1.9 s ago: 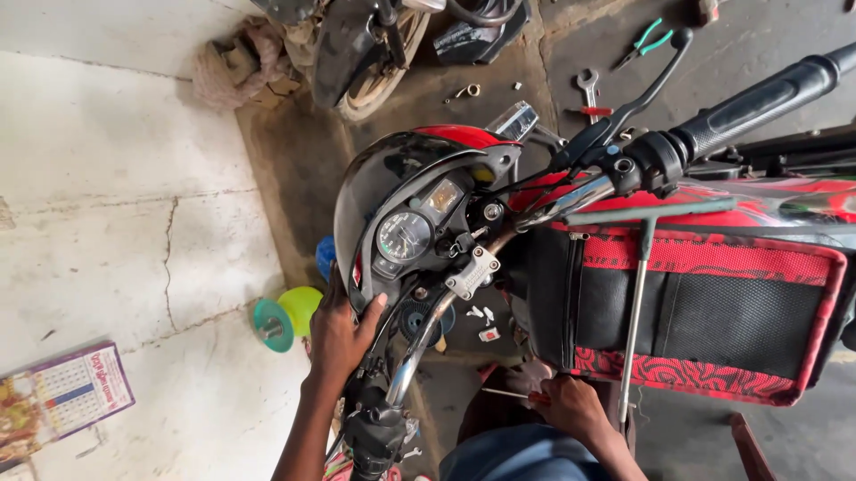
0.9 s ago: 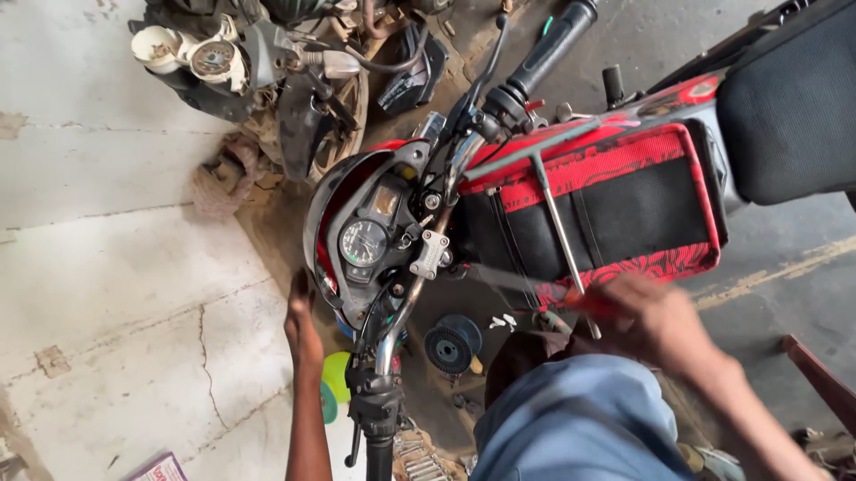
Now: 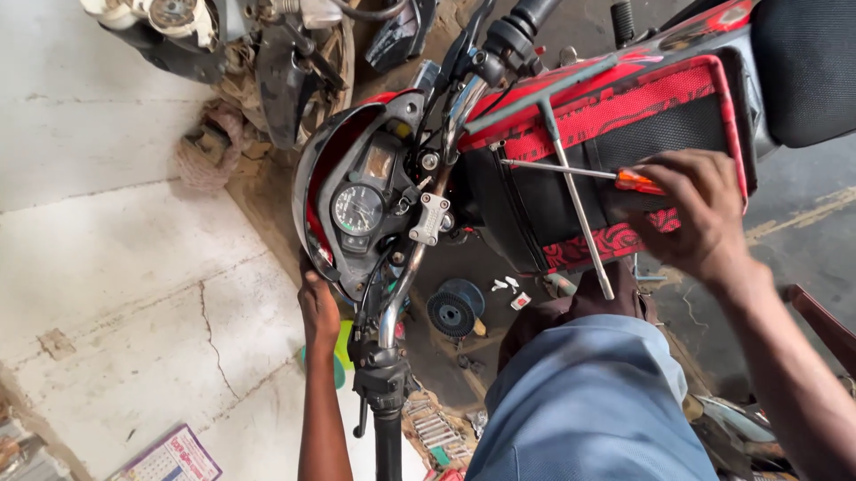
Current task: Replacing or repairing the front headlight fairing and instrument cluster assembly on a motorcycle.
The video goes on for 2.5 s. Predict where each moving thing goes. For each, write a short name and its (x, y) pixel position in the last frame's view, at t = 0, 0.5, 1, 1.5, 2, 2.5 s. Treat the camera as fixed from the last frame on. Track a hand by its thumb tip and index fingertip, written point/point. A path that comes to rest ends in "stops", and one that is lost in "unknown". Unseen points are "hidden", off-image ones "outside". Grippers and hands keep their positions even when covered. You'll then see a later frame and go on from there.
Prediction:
red-handled screwdriver: (613, 176) (600, 192) stops
black and red headlight fairing: (316, 163) (308, 175) (307, 179) (312, 177) (320, 173) (316, 151)
left hand: (312, 272)/(316, 250) (303, 284)/(310, 272) (308, 289)/(312, 263) (314, 289)/(330, 295) (319, 288)/(333, 297) (316, 289)/(317, 261)
right hand: (618, 214)/(632, 174) (356, 274)/(337, 256) (348, 284)/(338, 273) (356, 278)/(338, 262) (358, 277)/(346, 271) (422, 288)/(382, 237)

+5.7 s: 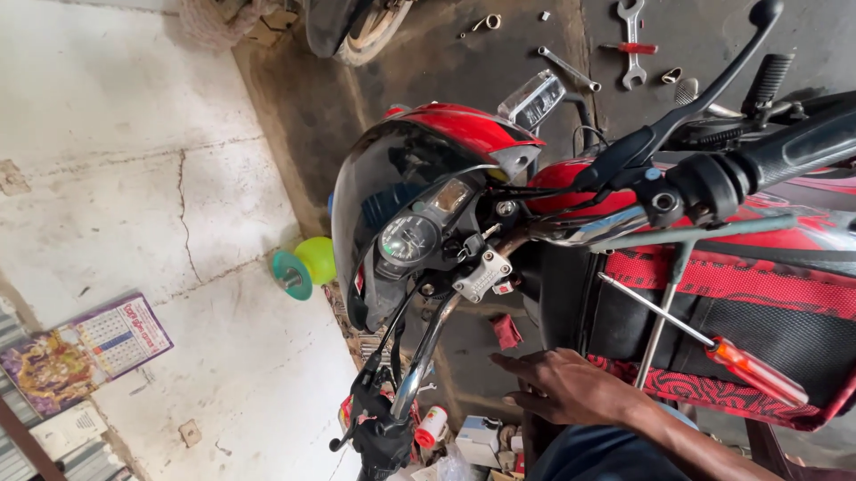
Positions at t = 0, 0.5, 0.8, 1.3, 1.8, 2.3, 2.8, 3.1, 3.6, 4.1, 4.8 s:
black and red headlight fairing: (381, 180) (381, 180) (381, 180) (390, 178) (384, 191) (374, 195) (370, 176) (370, 188) (369, 185) (366, 185) (381, 209)
right hand: (516, 397)/(496, 351) (509, 399)/(488, 354) (489, 377)/(473, 341) (385, 266)/(395, 257) (381, 253)/(383, 238) (382, 273)/(367, 249) (367, 234)/(353, 201) (364, 266)/(350, 224) (364, 250)/(352, 220) (365, 277)/(353, 233) (378, 275)/(366, 233)

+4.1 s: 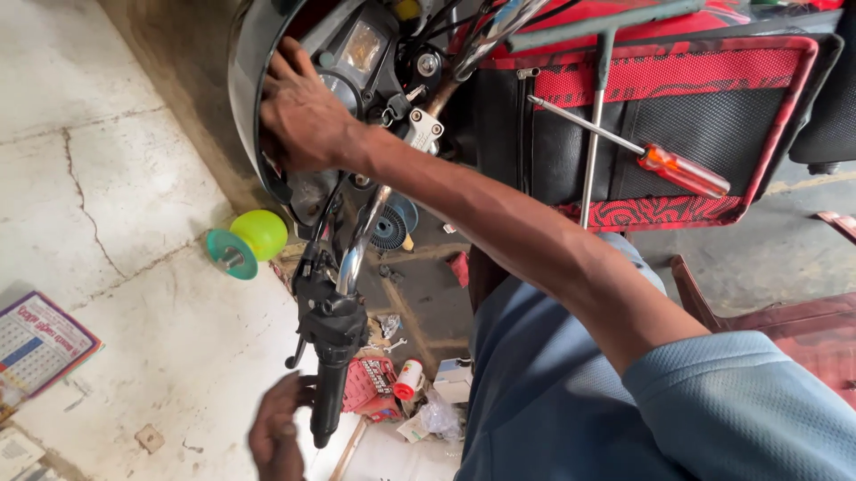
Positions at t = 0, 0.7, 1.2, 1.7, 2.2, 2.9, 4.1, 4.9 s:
left hand: (283, 411)/(294, 376) (305, 189)/(257, 138) (307, 178)/(260, 130) (330, 165)/(255, 129) (325, 164)/(267, 132) (318, 167)/(255, 134) (316, 161)/(263, 120) (318, 172)/(261, 130)
right hand: (281, 157)/(252, 105) (291, 146)/(264, 97) (289, 134)/(261, 91) (288, 139)/(272, 106) (301, 139)/(285, 111) (320, 155)/(317, 122) (304, 136)/(315, 142) (294, 136)/(295, 133)

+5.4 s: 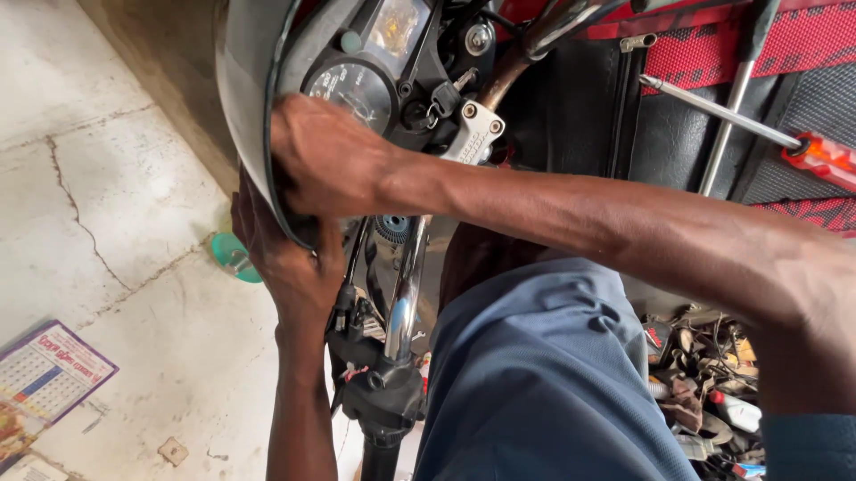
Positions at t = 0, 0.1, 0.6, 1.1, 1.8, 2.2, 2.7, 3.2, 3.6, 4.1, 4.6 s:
black and red headlight fairing: (249, 64) (245, 59) (248, 56) (255, 64) (252, 60) (246, 52) (250, 59) (239, 40) (242, 48) (233, 42) (246, 48)
left hand: (336, 202)/(259, 158) (333, 198)/(260, 159) (328, 193)/(259, 154) (343, 203)/(257, 151) (328, 186)/(260, 146) (323, 188)/(269, 155) (329, 194)/(253, 147) (330, 195)/(254, 155) (340, 195)/(256, 148) (342, 200)/(257, 153) (325, 185)/(259, 144)
right hand: (294, 184)/(285, 139) (308, 189)/(292, 169) (347, 188)/(340, 145) (312, 166)/(282, 132) (407, 288)/(400, 282) (385, 193)/(335, 158) (298, 193)/(280, 170) (302, 159)/(260, 127) (288, 167)/(267, 124) (276, 150)/(258, 116) (366, 180)/(372, 176)

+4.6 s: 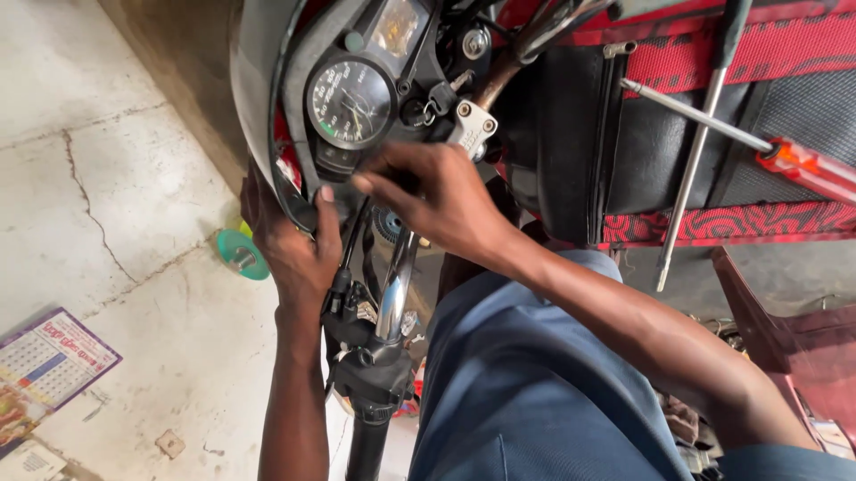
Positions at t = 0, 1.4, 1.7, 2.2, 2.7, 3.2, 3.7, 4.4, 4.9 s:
black and red headlight fairing: (257, 69) (248, 58) (248, 62) (255, 70) (255, 67) (251, 64) (248, 60) (249, 55) (245, 42)
right hand: (362, 183)/(368, 180) (289, 156)/(298, 133) (292, 154)/(298, 132) (415, 223)/(446, 206) (333, 206)/(288, 133) (320, 183)/(322, 154) (309, 192)/(303, 172) (327, 193)/(340, 178) (325, 208)/(328, 169)

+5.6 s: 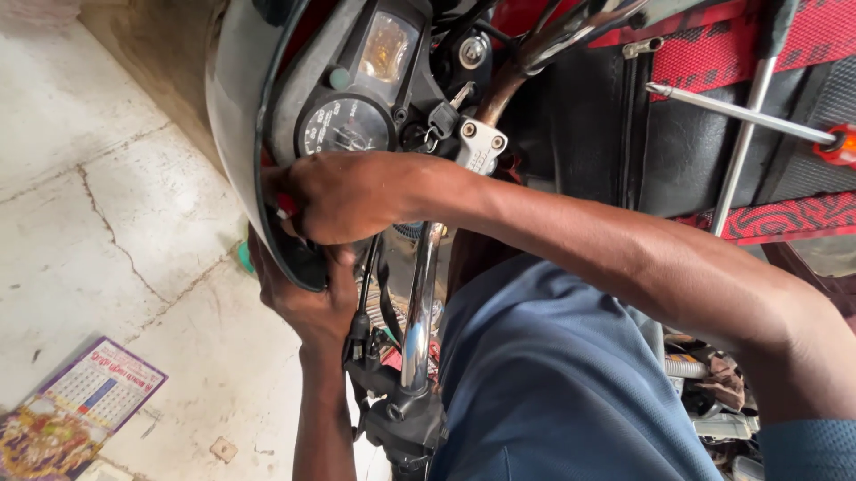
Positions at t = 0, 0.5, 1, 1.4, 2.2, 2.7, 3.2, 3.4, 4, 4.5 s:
black and red headlight fairing: (235, 94) (242, 96) (236, 95) (235, 84) (258, 86) (252, 88) (241, 87) (239, 92) (240, 81) (248, 90)
left hand: (346, 240)/(279, 207) (338, 230)/(279, 204) (332, 232)/(272, 205) (332, 231)/(284, 211) (332, 257)/(281, 237) (332, 256)/(282, 231) (323, 247)/(280, 227) (322, 249)/(282, 226) (321, 248)/(283, 227) (325, 256)/(287, 235)
right hand: (316, 228)/(270, 197) (303, 218)/(299, 229) (316, 214)/(337, 203) (332, 227)/(311, 207) (286, 221)/(294, 210) (305, 232)/(304, 224) (289, 227)/(304, 231) (285, 225)/(290, 229) (285, 208)/(314, 207) (296, 209)/(317, 196)

